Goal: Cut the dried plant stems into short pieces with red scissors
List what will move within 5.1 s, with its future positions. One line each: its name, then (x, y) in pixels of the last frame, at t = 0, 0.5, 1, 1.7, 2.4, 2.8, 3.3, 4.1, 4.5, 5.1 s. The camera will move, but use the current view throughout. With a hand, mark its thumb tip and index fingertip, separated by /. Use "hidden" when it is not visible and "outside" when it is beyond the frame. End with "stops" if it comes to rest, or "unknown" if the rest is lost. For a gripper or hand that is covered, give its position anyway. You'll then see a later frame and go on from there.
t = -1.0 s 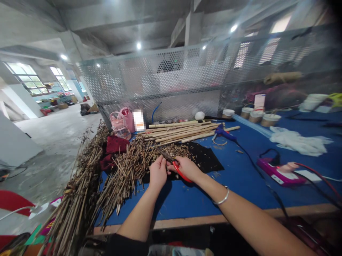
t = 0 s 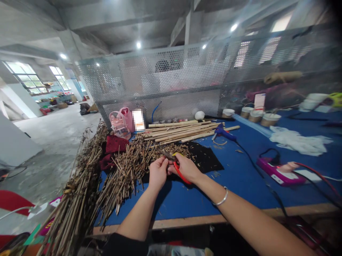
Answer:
left hand: (170, 158)/(172, 162) (168, 158)/(168, 156) (169, 160)/(167, 160) (164, 156)/(165, 157) (169, 159)/(170, 157) (168, 158)/(167, 155) stops

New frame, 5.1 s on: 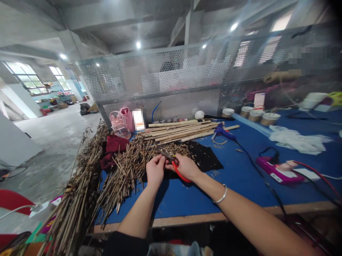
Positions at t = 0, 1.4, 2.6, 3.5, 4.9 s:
red and yellow handled scissors: (174, 163) (196, 146) (174, 160) stops
short dried plant stem: (162, 156) (176, 159) (162, 157) stops
left hand: (165, 156)/(167, 156) (175, 152)/(176, 157) (166, 155)/(167, 156) (166, 156)/(166, 152) (166, 155)/(167, 156)
right hand: (167, 167)/(175, 164) (191, 141)/(190, 148) (169, 169)/(172, 157) (170, 165)/(176, 162) (168, 168)/(175, 160)

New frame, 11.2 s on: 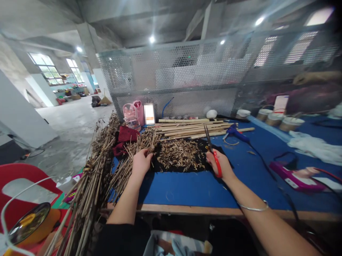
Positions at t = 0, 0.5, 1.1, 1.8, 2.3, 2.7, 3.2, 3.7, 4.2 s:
red and yellow handled scissors: (214, 154) (204, 155) (195, 137) (193, 152) (197, 146) (196, 142) (198, 143) (209, 140) (218, 139)
long thin dried plant stem: (151, 149) (155, 148) (169, 137) (171, 139) (173, 143) (181, 147) (186, 148) (194, 139) (205, 140)
left hand: (152, 154)/(150, 151) (152, 150)/(153, 156) (166, 141)/(171, 136) (170, 137)/(167, 135) (169, 141)/(169, 134) (179, 145)/(180, 147) (185, 147)/(184, 154) (175, 145)/(176, 144) (205, 166)/(200, 166)
right hand: (206, 153)/(209, 159) (196, 156)/(203, 159) (187, 149)/(191, 148) (186, 155)/(188, 153) (186, 150)/(191, 150) (185, 147)/(190, 149) (186, 147)/(189, 149) (194, 142)/(199, 143) (204, 138)/(208, 140)

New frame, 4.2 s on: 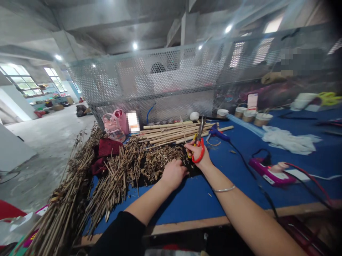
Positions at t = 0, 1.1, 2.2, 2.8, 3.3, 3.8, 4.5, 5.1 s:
red and yellow handled scissors: (198, 143) (190, 146) (183, 153) (176, 158) (163, 146) (166, 152) (171, 146) (169, 148)
long thin dried plant stem: (186, 145) (177, 147) (163, 169) (163, 161) (150, 153) (154, 154) stops
left hand: (189, 173)/(185, 173) (169, 172)/(167, 172) (163, 155)/(164, 156) (169, 159)/(167, 168) (156, 153)/(157, 162) (159, 154)/(157, 165) (158, 153)/(163, 164) (158, 154)/(161, 164)
right hand: (185, 143)/(190, 145) (177, 151)/(183, 151) (175, 159)/(176, 155) (166, 167)/(179, 173) (188, 146)/(185, 150) (173, 152)/(173, 161) (178, 146)/(177, 152) (176, 147)/(177, 153)

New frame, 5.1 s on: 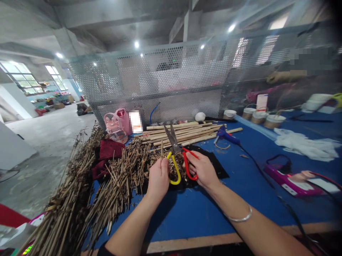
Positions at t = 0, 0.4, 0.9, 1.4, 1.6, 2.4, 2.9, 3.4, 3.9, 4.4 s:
red and yellow handled scissors: (178, 153) (181, 161) (187, 160) (184, 166) (184, 164) (183, 167) stops
long thin dried plant stem: (162, 156) (164, 160) (162, 159) (172, 178) (173, 178) stops
left hand: (166, 159)/(168, 171) (168, 162)/(170, 173) (165, 158)/(171, 161) (174, 163)/(178, 171) (175, 163)/(179, 169) (180, 167)/(184, 174) (181, 167)/(180, 172) (177, 166)/(181, 165) (177, 166)/(179, 166) (176, 166)/(178, 167)
right hand: (186, 152)/(186, 158) (192, 171)/(174, 164) (182, 165)/(182, 151) (175, 170)/(183, 167) (176, 171)/(182, 169) (174, 173)/(184, 168) (175, 172)/(183, 164) (174, 171)/(183, 166) (174, 173)/(181, 163) (174, 172)/(183, 167)

